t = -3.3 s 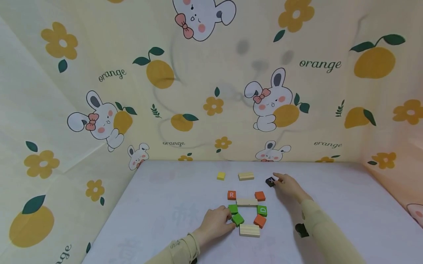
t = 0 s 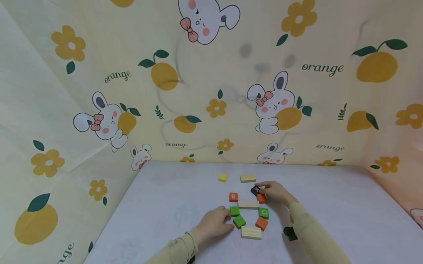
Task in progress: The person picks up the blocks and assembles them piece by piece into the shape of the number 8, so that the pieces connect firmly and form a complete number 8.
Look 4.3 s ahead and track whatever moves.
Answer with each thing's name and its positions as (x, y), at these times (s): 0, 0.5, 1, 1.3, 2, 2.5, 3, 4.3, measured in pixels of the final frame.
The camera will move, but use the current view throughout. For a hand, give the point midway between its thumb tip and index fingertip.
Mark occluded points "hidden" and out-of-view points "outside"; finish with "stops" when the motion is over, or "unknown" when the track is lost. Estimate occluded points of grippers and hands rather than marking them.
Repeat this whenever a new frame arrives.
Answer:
yellow square block: (223, 177) (223, 177) (223, 177) (224, 177) (228, 179) (235, 184) (237, 187) (238, 188)
left hand: (236, 223) (224, 198) (225, 177) (226, 176) (230, 179) (237, 184) stops
right hand: (262, 189) (261, 189) (262, 189) (262, 189) (262, 186) (262, 187) (262, 187) (261, 176)

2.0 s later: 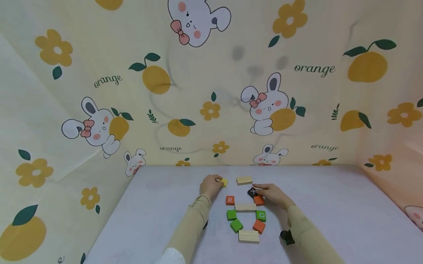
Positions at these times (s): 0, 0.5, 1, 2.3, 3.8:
yellow square block: (224, 182) (231, 187) (233, 190) stops
left hand: (226, 181) (234, 187) stops
right hand: (258, 188) (258, 189) (259, 189) (257, 178) (251, 184)

